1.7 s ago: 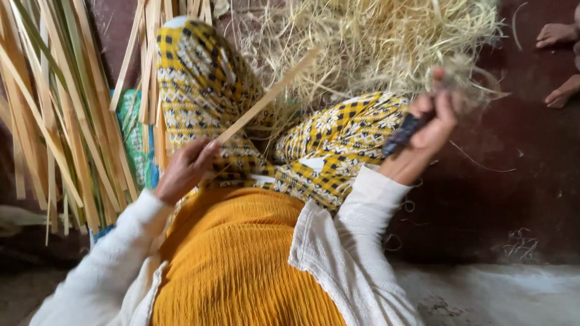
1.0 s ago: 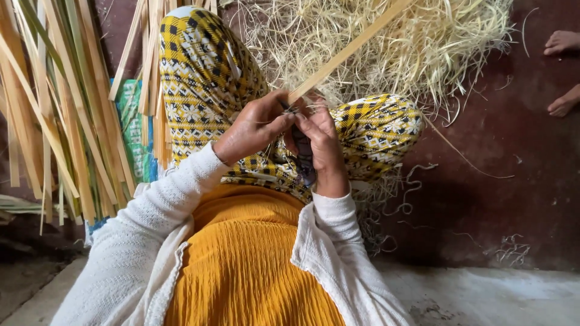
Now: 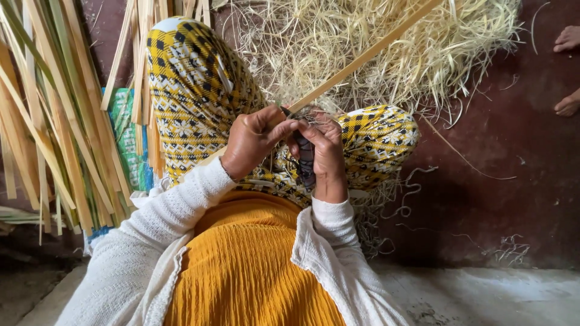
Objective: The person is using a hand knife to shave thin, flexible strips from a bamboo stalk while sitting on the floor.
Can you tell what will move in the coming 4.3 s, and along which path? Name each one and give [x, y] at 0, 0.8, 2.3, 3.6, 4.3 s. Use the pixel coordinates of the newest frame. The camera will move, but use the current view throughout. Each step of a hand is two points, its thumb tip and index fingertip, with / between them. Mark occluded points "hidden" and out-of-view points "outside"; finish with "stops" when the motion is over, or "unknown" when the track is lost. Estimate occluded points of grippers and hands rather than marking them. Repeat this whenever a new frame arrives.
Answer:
knife with dark cloth-wrapped handle: [304, 149] [376, 125] [339, 143] [326, 142] [374, 138]
thin flat bamboo strip: [324, 87] [280, 134] [287, 130] [315, 107] [270, 147]
left hand: [303, 125]/[285, 137] [253, 160]/[246, 164] [259, 145]/[262, 146] [267, 141]/[272, 145] [236, 167]/[238, 169]
right hand: [302, 122]/[297, 125] [391, 89]/[388, 72] [338, 114]/[333, 103] [324, 115]/[325, 105] [380, 98]/[379, 106]

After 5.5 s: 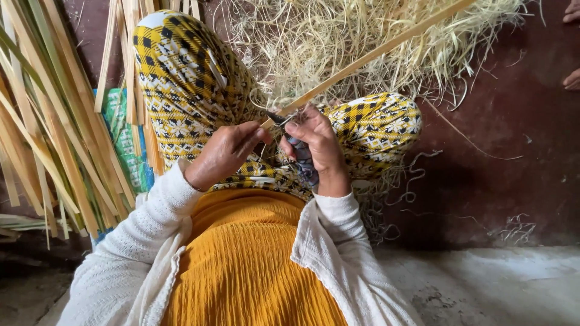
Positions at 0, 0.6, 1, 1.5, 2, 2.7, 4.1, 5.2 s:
knife with dark cloth-wrapped handle: [297, 148] [344, 120] [308, 141] [298, 152] [300, 151] [298, 153] [410, 115] [319, 132]
thin flat bamboo strip: [352, 68] [342, 79] [360, 55] [364, 62] [317, 92] [306, 99] [232, 141] [341, 72]
left hand: [265, 131]/[261, 146] [256, 140]/[262, 135] [284, 122]/[287, 117] [286, 125]/[275, 137] [289, 122]/[271, 135] [287, 124]/[271, 137] [223, 158]/[211, 171] [273, 131]/[279, 127]
right hand: [290, 123]/[290, 116] [350, 87]/[352, 84] [309, 111]/[305, 98] [290, 122]/[295, 105] [294, 123]/[293, 110] [291, 124]/[292, 109] [442, 84]/[444, 73] [318, 104]/[321, 109]

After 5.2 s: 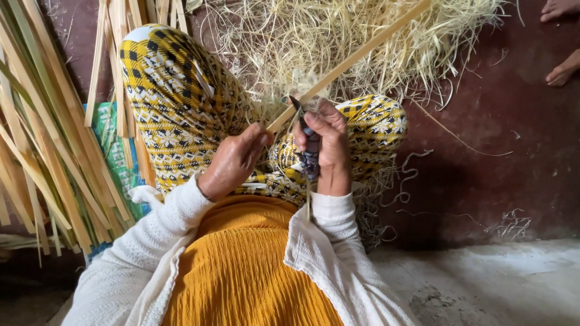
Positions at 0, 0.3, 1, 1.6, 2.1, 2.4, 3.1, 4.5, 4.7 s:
knife with dark cloth-wrapped handle: [308, 139] [319, 133] [392, 114] [292, 153] [319, 145] [339, 137] [328, 143] [338, 130] [347, 126]
thin flat bamboo strip: [326, 80] [303, 107] [234, 139] [292, 116] [290, 127] [269, 141] [275, 94] [271, 141] [265, 147]
left hand: [264, 139]/[270, 135] [257, 154]/[259, 151] [211, 168]/[212, 169] [263, 138]/[263, 133] [258, 151]/[252, 156] [244, 164]/[239, 166] [236, 144]/[241, 149] [245, 167]/[250, 166] [240, 171]/[245, 172]
right hand: [306, 111]/[309, 116] [323, 105]/[324, 103] [427, 67]/[422, 70] [283, 133]/[282, 128] [317, 121]/[316, 118] [339, 110]/[337, 102] [327, 110]/[322, 110] [336, 104]/[337, 94] [346, 97]/[347, 91]

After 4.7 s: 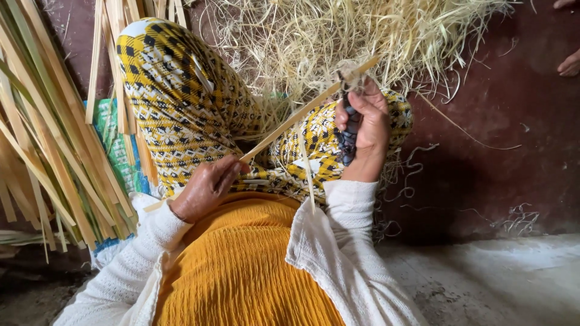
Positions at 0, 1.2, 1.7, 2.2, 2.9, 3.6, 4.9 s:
knife with dark cloth-wrapped handle: [350, 120] [372, 94] [299, 115] [290, 111] [289, 117] [288, 107] [296, 104]
thin flat bamboo strip: [266, 141] [278, 57] [315, 61] [321, 44] [185, 38] [29, 135] hidden
left hand: [241, 166]/[246, 167] [232, 121]/[238, 112] [268, 119]/[266, 117] [248, 123]/[249, 117] [188, 83]/[185, 76] [56, 150]/[55, 150] [106, 47]/[107, 35]
right hand: [349, 89]/[351, 83] [400, 59]/[399, 50] [282, 94]/[283, 69] [269, 85]/[282, 84] [271, 105]/[261, 79] [269, 81]/[273, 60] [292, 80]/[291, 61]

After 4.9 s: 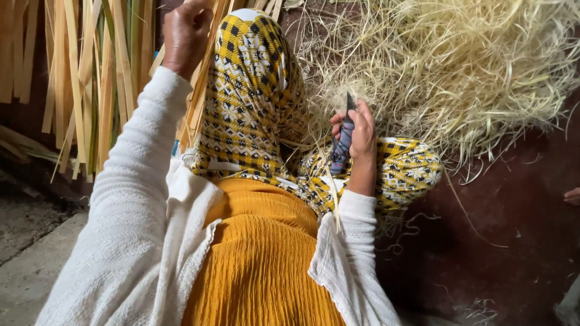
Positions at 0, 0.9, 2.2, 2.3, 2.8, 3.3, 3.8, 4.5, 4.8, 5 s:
knife with dark cloth-wrapped handle: [345, 133] [369, 151] [330, 163] [330, 163] [346, 161] [343, 163] [364, 156] [413, 148] [463, 158] [375, 161]
thin flat bamboo strip: [210, 14] [392, 106] [375, 122] [376, 119] [361, 128] [348, 127] [338, 132] [313, 143] [316, 125] [353, 99]
left hand: [208, 15]/[215, 5] [303, 146]/[304, 150] [321, 137]/[310, 141] [323, 140]/[318, 133] [314, 140]/[290, 153] [306, 138]/[292, 151] [283, 149]/[268, 160] [256, 162]/[243, 169] [250, 154]/[248, 160] [289, 131]/[292, 137]
right hand: [353, 111]/[356, 93] [380, 124]/[379, 122] [330, 141]/[330, 129] [330, 139]/[330, 127] [348, 136]/[349, 129] [344, 137]/[344, 129] [369, 130]/[371, 122] [429, 123]/[432, 111] [489, 135]/[503, 122] [384, 130]/[387, 116]

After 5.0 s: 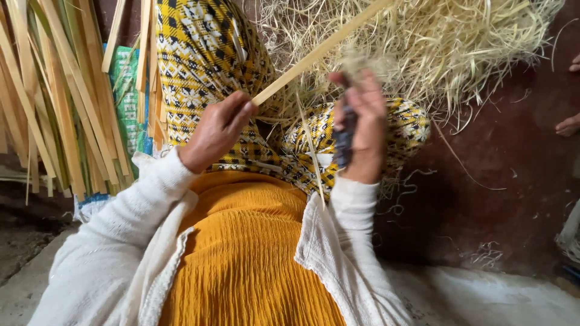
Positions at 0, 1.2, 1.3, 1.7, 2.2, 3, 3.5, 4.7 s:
knife with dark cloth-wrapped handle: [346, 122] [349, 108] [354, 106] [368, 96] [437, 101] [294, 129] [307, 130] [377, 94]
thin flat bamboo strip: [313, 57] [326, 81] [321, 85] [303, 96] [274, 71] [344, 60] [323, 80] [281, 109]
left hand: [251, 105]/[256, 111] [256, 131]/[258, 132] [254, 135]/[254, 136] [235, 145]/[237, 142] [208, 137]/[214, 139] [273, 98]/[277, 92] [266, 114]/[269, 117] [221, 145]/[223, 148]
right hand: [349, 86]/[350, 69] [354, 82]/[356, 67] [361, 78]/[361, 71] [375, 68]/[380, 57] [467, 72]/[482, 52] [286, 102]/[286, 89] [300, 104]/[300, 91] [383, 64]/[385, 50]

